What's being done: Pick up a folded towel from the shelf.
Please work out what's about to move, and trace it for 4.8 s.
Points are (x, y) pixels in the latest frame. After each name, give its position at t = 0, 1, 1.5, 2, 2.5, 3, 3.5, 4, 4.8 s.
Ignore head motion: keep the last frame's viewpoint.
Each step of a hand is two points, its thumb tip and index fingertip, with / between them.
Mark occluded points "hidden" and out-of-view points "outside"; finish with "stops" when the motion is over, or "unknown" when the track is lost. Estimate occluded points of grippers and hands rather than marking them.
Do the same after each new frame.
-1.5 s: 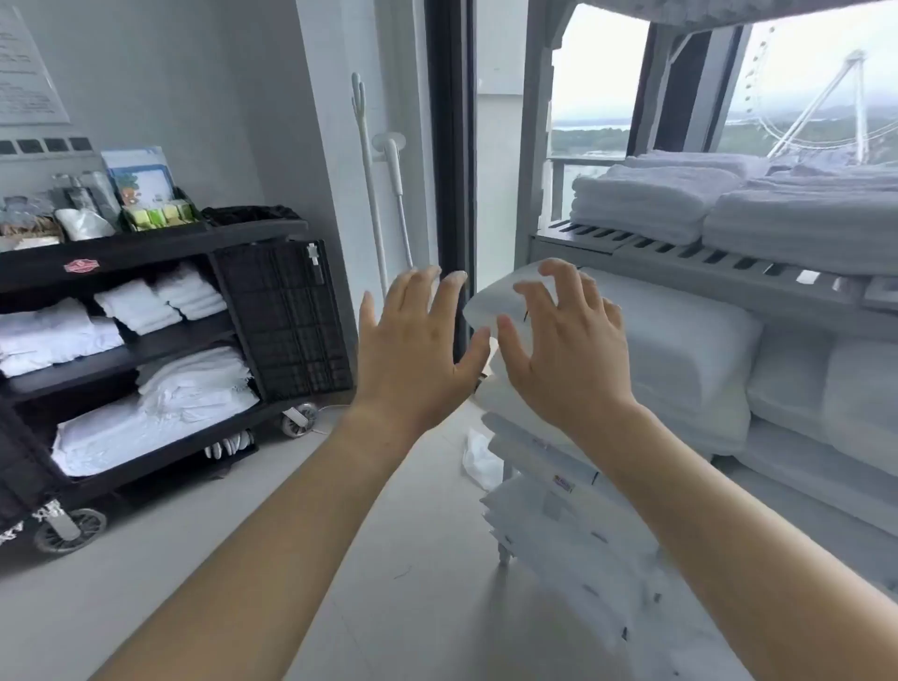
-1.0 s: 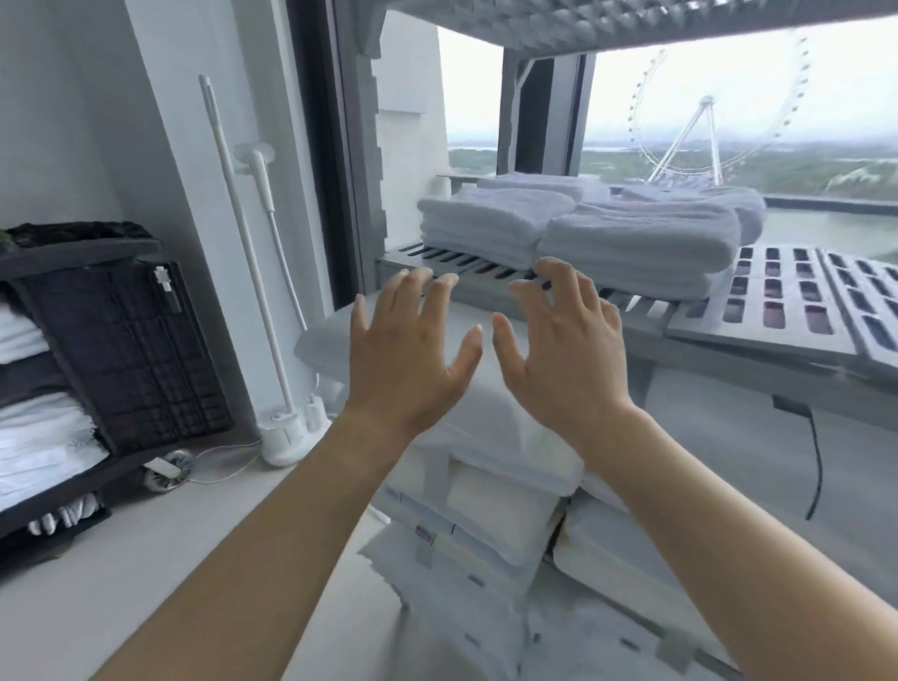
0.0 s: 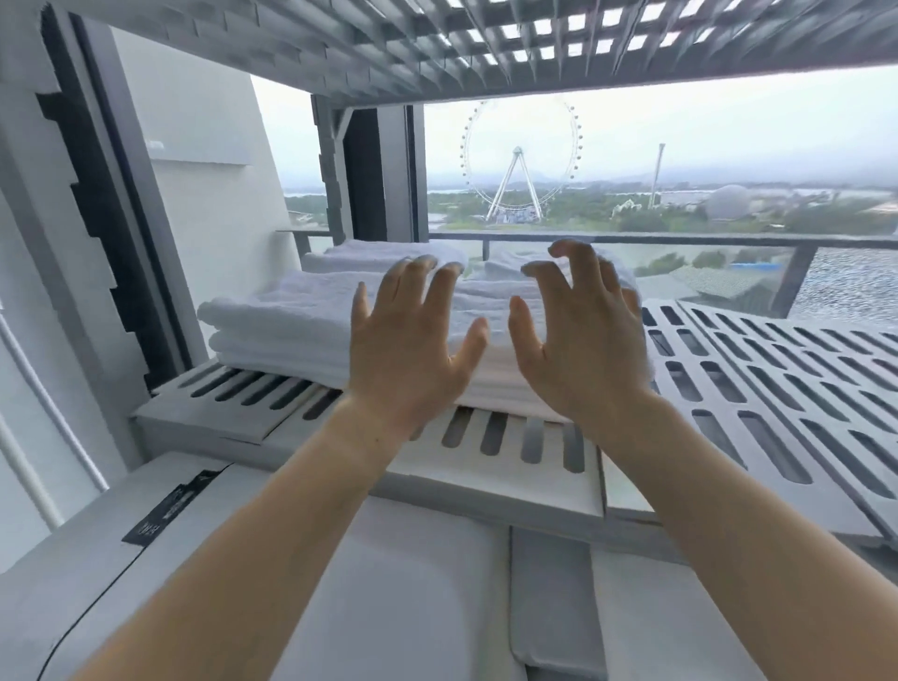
white towel: (516, 270) (516, 270) (516, 270) (567, 265) (560, 262) (566, 265) (566, 261) (586, 247) (627, 224)
left hand: (482, 316)/(456, 266) (571, 223)/(551, 189) (569, 245)/(555, 216) (566, 294)/(561, 262) (556, 291)/(553, 266) (543, 259)/(553, 247) (538, 267)/(549, 251) (546, 256)/(566, 225) (562, 231)/(589, 221)
right hand: (517, 300)/(530, 275) (583, 222)/(594, 206) (578, 245)/(589, 220) (580, 301)/(569, 267) (579, 280)/(568, 263) (575, 289)/(575, 254) (582, 286)/(580, 260) (624, 252)/(613, 232) (670, 246)/(664, 224)

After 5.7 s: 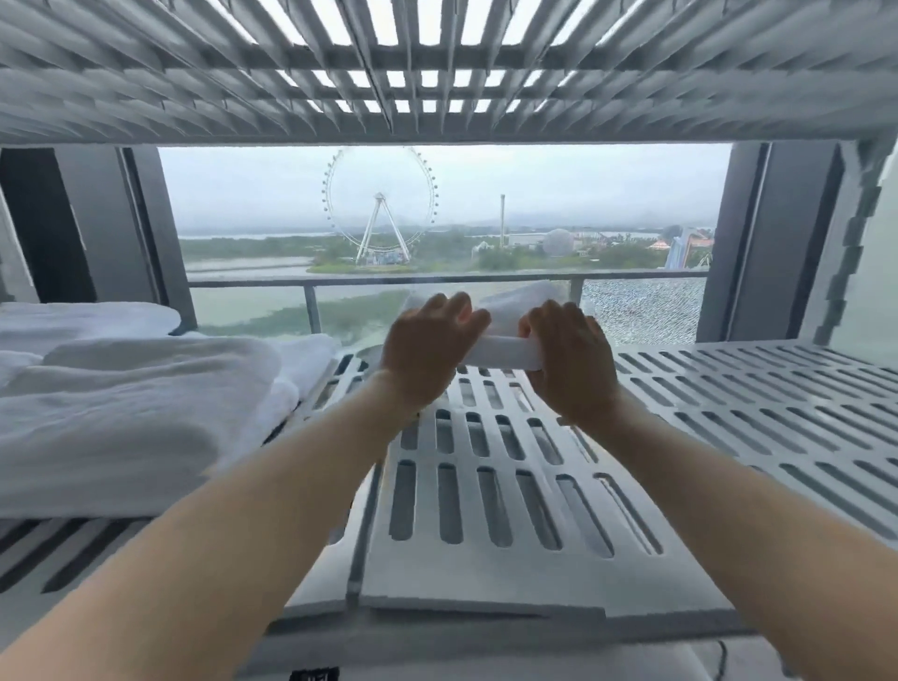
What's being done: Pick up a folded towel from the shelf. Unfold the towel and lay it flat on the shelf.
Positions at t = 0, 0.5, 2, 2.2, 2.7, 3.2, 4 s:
white towel: (498, 320) (522, 385) (770, 384) (771, 390) (750, 390) (733, 388) (652, 383)
left hand: (446, 341)/(464, 324) (485, 413)/(509, 381) (716, 429)/(713, 399) (709, 425)/(718, 396) (716, 428)/(704, 389) (725, 428)/(718, 410) (624, 432)/(623, 419)
right hand: (538, 349)/(533, 336) (555, 427)/(538, 383) (768, 429)/(740, 397) (755, 421)/(725, 390) (823, 384)/(772, 374) (802, 414)/(751, 377) (651, 391)/(656, 371)

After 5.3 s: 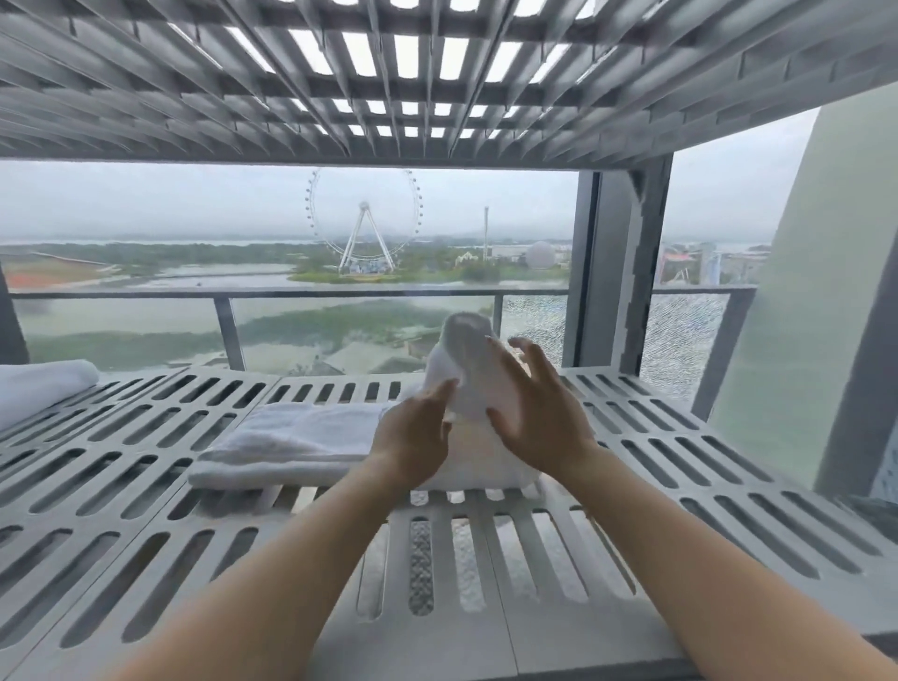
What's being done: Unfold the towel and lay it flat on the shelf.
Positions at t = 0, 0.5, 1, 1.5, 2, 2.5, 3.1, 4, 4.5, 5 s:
white towel: (421, 428) (440, 431) (430, 436) (434, 438) (468, 442) (466, 437) (460, 443) (466, 446) (437, 455) (462, 443)
left hand: (443, 415)/(452, 373) (464, 432)/(470, 393) (436, 444)/(418, 362) (443, 446)/(449, 418) (508, 401)/(526, 387) (550, 421)/(553, 384) (546, 422)/(547, 416) (429, 422)/(436, 392) (406, 442)/(414, 439) (404, 346)/(414, 346)
right hand: (492, 407)/(490, 335) (541, 405)/(525, 400) (496, 431)/(482, 376) (546, 420)/(530, 416) (570, 402)/(564, 387) (607, 383)/(580, 381) (589, 457)/(580, 428) (543, 373)/(535, 368) (520, 424)/(495, 408) (524, 350)/(511, 351)

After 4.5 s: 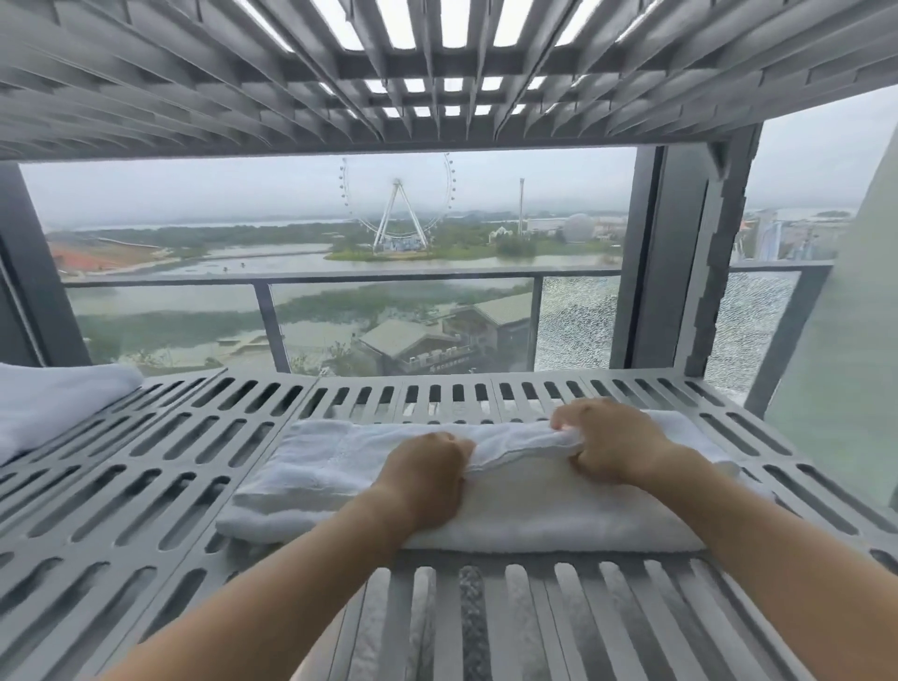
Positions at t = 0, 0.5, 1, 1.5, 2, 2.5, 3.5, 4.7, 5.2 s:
white towel: (484, 480) (511, 465) (509, 477) (495, 477) (479, 484) (473, 465) (488, 465) (549, 613) (527, 613)
left hand: (451, 466)/(458, 461) (446, 354)/(456, 352) (461, 390)/(475, 380) (470, 400)/(482, 378) (415, 419)/(439, 414) (405, 373)/(426, 362) (438, 439)/(420, 423) outside outside
right hand: (578, 447)/(548, 426) (580, 358)/(566, 359) (566, 373)/(550, 363) (514, 395)/(529, 377) (493, 402)/(487, 392) (469, 397)/(462, 382) (516, 425)/(548, 425) outside (582, 662)/outside

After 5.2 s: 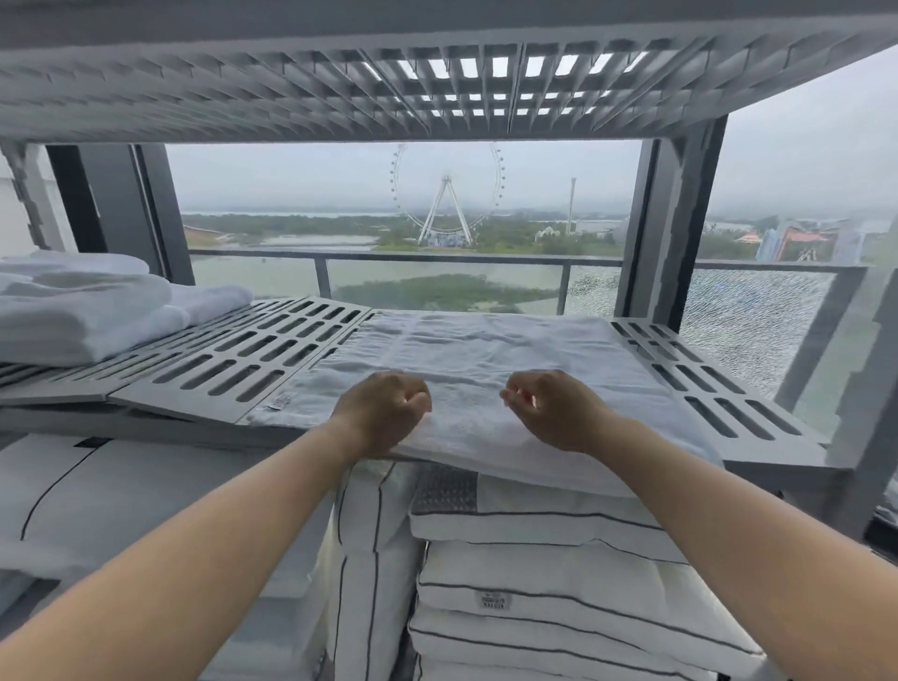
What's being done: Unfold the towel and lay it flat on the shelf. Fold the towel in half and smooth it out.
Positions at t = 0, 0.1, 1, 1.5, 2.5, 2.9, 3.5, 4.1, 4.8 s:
white towel: (488, 382) (488, 382) (485, 380) (497, 389) (497, 409) (493, 413) (501, 395) (512, 395) (508, 388)
left hand: (422, 394)/(428, 410) (429, 383)/(430, 394) (454, 356)/(455, 339) (504, 357)/(474, 336) (478, 377)/(493, 349) (462, 375)/(467, 353) (483, 369)/(488, 347) (507, 357)/(500, 342) (494, 328)/(485, 328)
right hand: (503, 388)/(516, 407) (496, 381)/(504, 397) (495, 353)/(497, 340) (514, 363)/(520, 344) (506, 371)/(534, 362) (512, 361)/(524, 347) (510, 355)/(514, 343) (525, 328)/(524, 318) (541, 329)/(547, 328)

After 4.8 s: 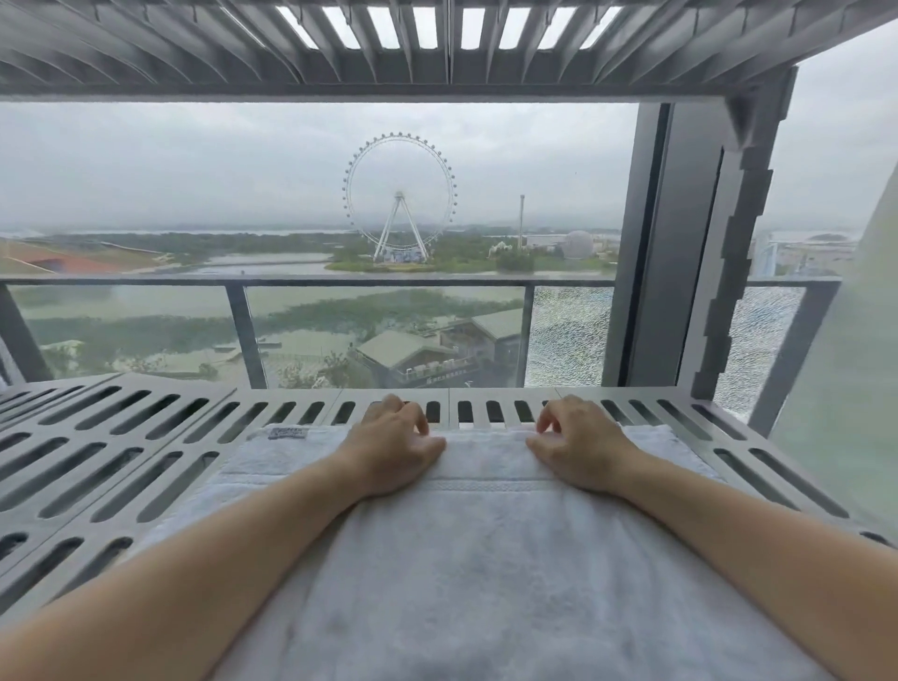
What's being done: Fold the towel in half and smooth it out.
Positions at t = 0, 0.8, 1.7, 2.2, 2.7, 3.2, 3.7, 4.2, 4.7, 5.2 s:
white towel: (470, 562) (459, 555) (456, 537) (462, 533) (471, 535) (486, 536) (487, 535) (455, 540) (442, 531) (435, 532)
left hand: (439, 437)/(425, 433) (432, 419)/(417, 416) (414, 409)/(403, 411) (480, 411)/(473, 405) (485, 410)/(493, 406) (510, 406)/(494, 402) (503, 395)/(479, 384) (463, 403)/(456, 403) (393, 405)/(373, 417) (376, 416)/(359, 410)
right hand: (525, 433)/(534, 429) (520, 407)/(531, 411) (494, 403)/(518, 403) (547, 419)/(536, 408) (574, 412)/(572, 411) (587, 409)/(586, 412) (582, 397)/(597, 399) (488, 406)/(487, 409) (497, 397)/(492, 403) (472, 412)/(493, 415)

